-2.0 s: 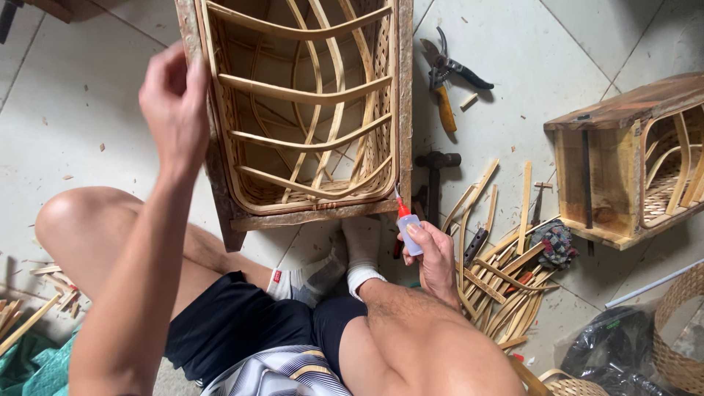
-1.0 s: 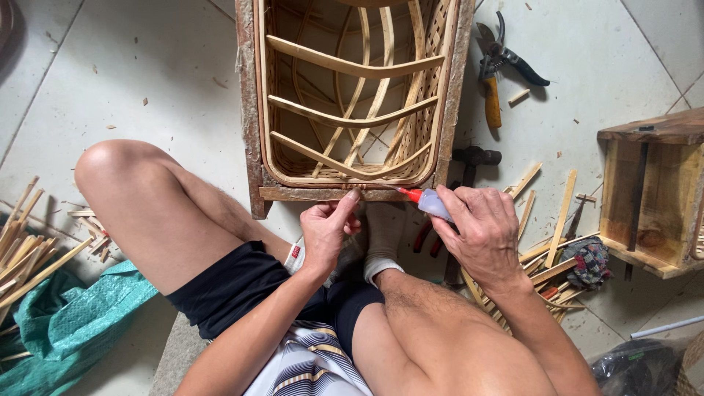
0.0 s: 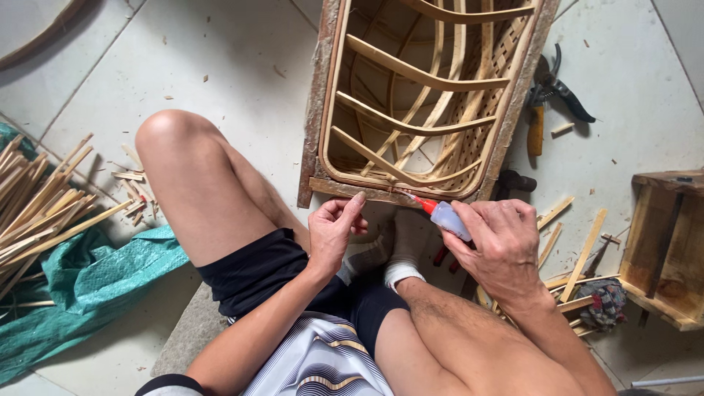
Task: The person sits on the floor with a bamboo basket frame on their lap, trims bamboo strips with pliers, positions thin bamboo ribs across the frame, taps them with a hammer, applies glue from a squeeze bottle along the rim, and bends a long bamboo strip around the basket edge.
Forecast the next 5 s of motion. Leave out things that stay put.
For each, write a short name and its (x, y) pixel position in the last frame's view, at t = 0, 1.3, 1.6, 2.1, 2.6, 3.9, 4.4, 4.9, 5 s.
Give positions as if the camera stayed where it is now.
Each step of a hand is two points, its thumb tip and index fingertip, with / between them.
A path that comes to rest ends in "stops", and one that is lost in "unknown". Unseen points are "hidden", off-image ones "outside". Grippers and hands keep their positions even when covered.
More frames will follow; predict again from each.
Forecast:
small glue bottle with red nozzle: (447, 218) (396, 196) (431, 151) (360, 82) (356, 61) outside outside outside outside
left hand: (358, 198)/(361, 208) (349, 202)/(354, 211) (293, 174)/(288, 164) (319, 157)/(309, 133) (323, 156)/(313, 132) (321, 163)/(312, 137) (321, 166)/(313, 139) (321, 171)/(313, 144) (321, 172)/(313, 145)
right hand: (448, 230)/(459, 203) (400, 210)/(405, 183) (438, 164)/(438, 130) (378, 77)/(350, 59) (370, 43)/(352, 36) outside outside outside outside

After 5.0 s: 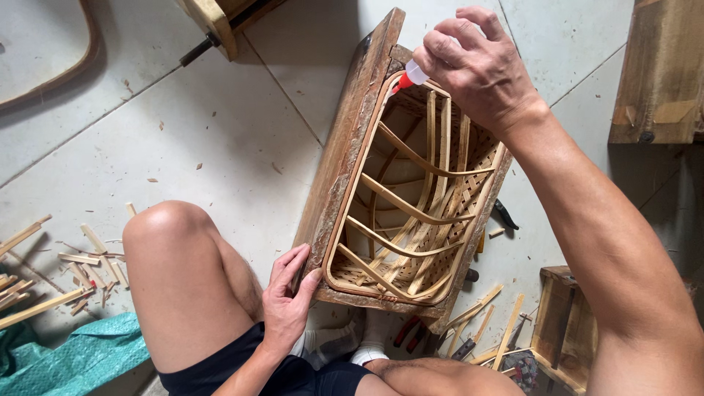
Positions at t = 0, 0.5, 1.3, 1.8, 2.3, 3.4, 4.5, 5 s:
small glue bottle with red nozzle: (416, 73) (429, 57) (454, 102) (471, 112) (489, 129) (517, 166) (477, 239) (471, 254)
left hand: (316, 275)/(309, 247) (316, 272)/(305, 247) (314, 271)/(303, 246) (314, 272)/(302, 247) (309, 272)/(297, 248) (303, 274)/(295, 250) stops
right hand: (435, 54)/(426, 56) (454, 40)/(450, 41) (455, 111)/(467, 91) (469, 122)/(483, 105) (485, 140)/(503, 120) (502, 172)/(518, 166) (488, 238)/(465, 240) (483, 254)/(463, 247)

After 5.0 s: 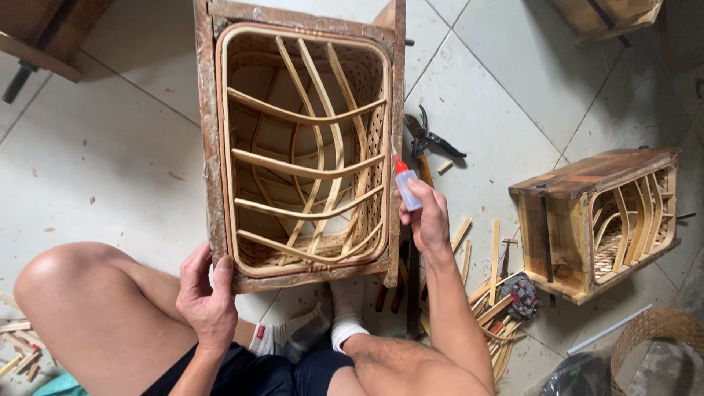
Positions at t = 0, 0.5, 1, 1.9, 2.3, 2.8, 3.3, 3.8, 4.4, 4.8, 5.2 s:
small glue bottle with red nozzle: (407, 188) (402, 211) (399, 247) (409, 277) (409, 261) (379, 270) (365, 272) (348, 270) (331, 269) (317, 267) (300, 202)
left hand: (227, 262)/(212, 242) (225, 259)/(209, 240) (224, 257)/(211, 238) (327, 288)/(330, 282) (329, 269)/(332, 274) (303, 267)/(311, 273) (304, 267)/(310, 272) (298, 267)/(305, 272) (291, 267)/(298, 271) (284, 266)/(293, 271) (286, 259)/(297, 276)
right hand: (414, 183)/(400, 184) (409, 207)/(395, 216) (405, 245)/(393, 248) (403, 288)/(415, 262) (415, 270)/(416, 250) (384, 279)/(383, 258) (370, 281)/(368, 258) (354, 280)/(351, 257) (337, 275)/(332, 255) (324, 275)/(319, 255) (316, 203)/(295, 182)

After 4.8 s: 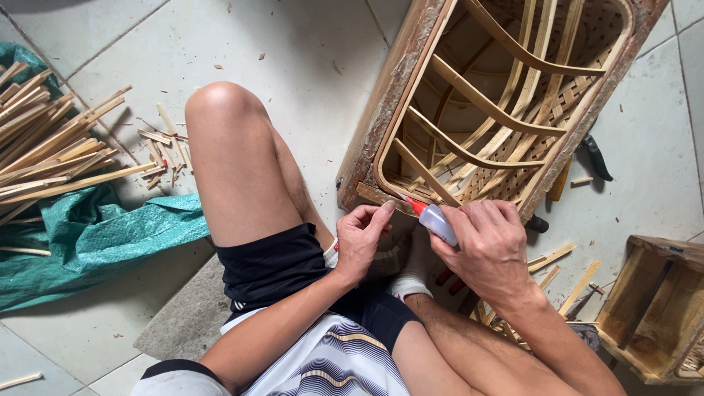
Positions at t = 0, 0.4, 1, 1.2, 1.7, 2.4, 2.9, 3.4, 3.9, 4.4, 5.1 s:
small glue bottle with red nozzle: (436, 222) (459, 151) (419, 119) (436, 90) (447, 64) outside outside outside outside outside (643, 5)
left hand: (389, 207)/(390, 216) (390, 202)/(389, 222) (392, 201)/(396, 215) (392, 203)/(396, 215) (392, 209)/(395, 219) (391, 218)/(392, 223) (387, 226)/(388, 234) (381, 234)/(383, 244) (357, 234)/(356, 228) (368, 180)/(357, 146) (356, 181)/(349, 153)
right hand: (436, 233)/(447, 212) (471, 159)/(469, 127) (440, 116)/(425, 96) (456, 74)/(441, 63) (464, 49)/(457, 41) outside outside outside (628, 5)/outside (570, 6)/outside (627, 29)/outside

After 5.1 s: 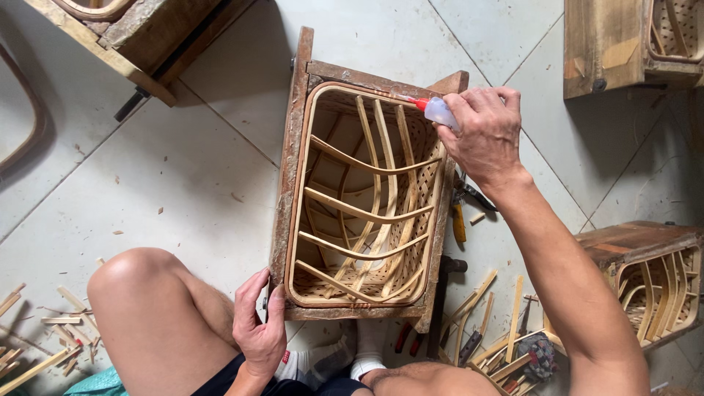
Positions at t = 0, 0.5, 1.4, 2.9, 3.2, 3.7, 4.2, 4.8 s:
small glue bottle with red nozzle: (439, 111) (481, 125) (499, 246) (452, 296) (475, 261) (478, 276) stops
long bent bamboo rim strip: (24, 146) (24, 146) (24, 146) (24, 146) (24, 146) (52, 148) (172, 219) (315, 305)
left hand: (280, 292)/(266, 271) (276, 293)/(262, 275) (271, 290)/(259, 275) (261, 330)/(265, 323) (14, 322)/outside (34, 174)/(7, 140) unknown
right hand: (438, 125)/(446, 101) (467, 134)/(479, 116) (487, 241)/(486, 230) (457, 299)/(454, 277) (467, 243)/(476, 241) (479, 312)/(492, 307) (445, 309)/(449, 304) (439, 348)/(442, 348)

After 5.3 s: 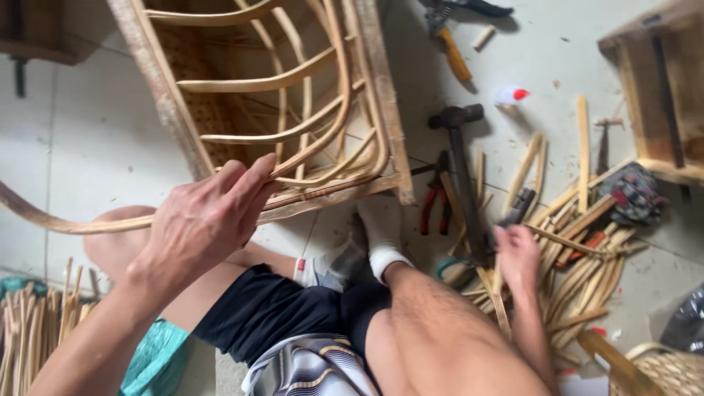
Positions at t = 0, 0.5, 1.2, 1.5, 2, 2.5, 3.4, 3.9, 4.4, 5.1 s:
long bent bamboo rim strip: (236, 192) (238, 220) (260, 259) (247, 277) (243, 297) (210, 243) (67, 207) stops
dark-bladed knife with wooden handle: (492, 270) (494, 226) (406, 252) (402, 257) (410, 255) (504, 203) (440, 166) stops
thin bamboo sliver: hidden hidden hidden hidden (382, 243) (491, 179) (366, 185) (346, 178) (363, 175) (367, 169)
left hand: (275, 191)/(274, 155) (322, 213)/(322, 180) (342, 244)/(356, 188) (326, 265)/(342, 208) (293, 278)/(316, 231) (295, 228)/(312, 183) (104, 242)/(74, 219) (370, 229)/(364, 206) (360, 225)/(358, 196) (353, 230)/(348, 202)
right hand: (501, 229)/(506, 230) (509, 222)/(489, 206) (399, 240)/(379, 203) (399, 247)/(374, 220) (405, 244)/(383, 233) (482, 193)/(487, 177) (378, 189)/(375, 181) (360, 181)/(361, 179) (373, 177)/(371, 167) (378, 172)/(377, 162)

